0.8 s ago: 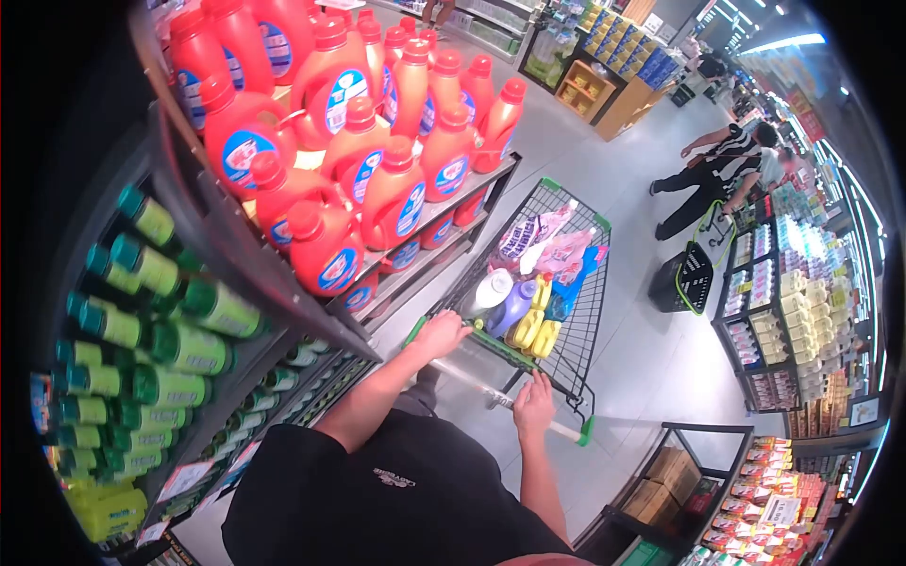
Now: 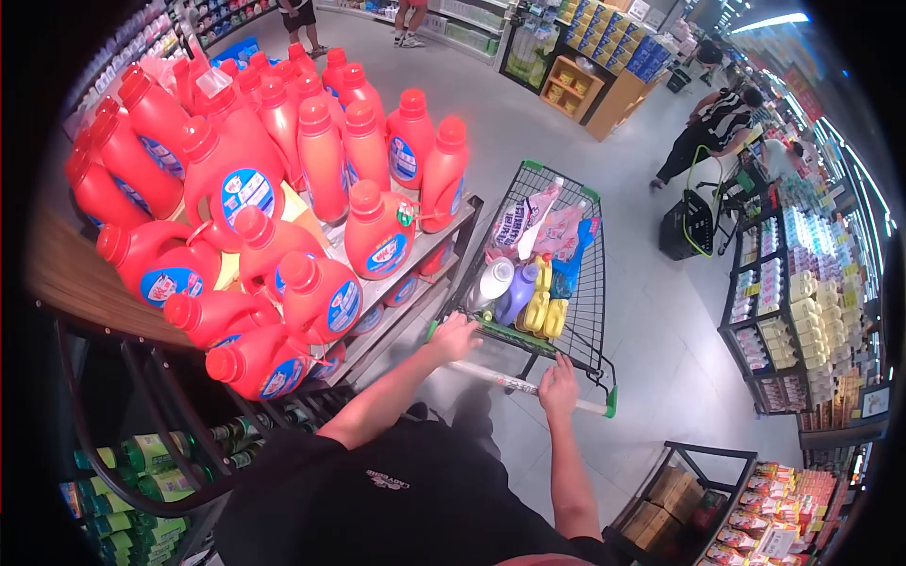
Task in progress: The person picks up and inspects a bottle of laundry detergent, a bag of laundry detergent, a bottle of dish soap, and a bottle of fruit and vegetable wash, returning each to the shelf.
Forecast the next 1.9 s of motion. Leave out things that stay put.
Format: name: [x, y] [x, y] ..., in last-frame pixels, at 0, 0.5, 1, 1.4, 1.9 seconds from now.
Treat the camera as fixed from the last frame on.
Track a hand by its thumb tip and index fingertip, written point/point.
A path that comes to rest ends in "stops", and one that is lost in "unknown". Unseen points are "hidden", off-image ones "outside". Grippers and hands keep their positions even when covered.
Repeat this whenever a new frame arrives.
wire shopping cart with green trim: [535, 283] [554, 236] [544, 207] [526, 184] [505, 160]
left hand: [480, 343]/[479, 326] [515, 294]/[512, 276] [524, 265]/[518, 249] [529, 245]/[520, 232] [518, 211]/[509, 201]
right hand: [552, 368]/[554, 364] [584, 301]/[585, 304] [589, 255]/[588, 258] [585, 231]/[587, 234] [569, 195]/[570, 200]

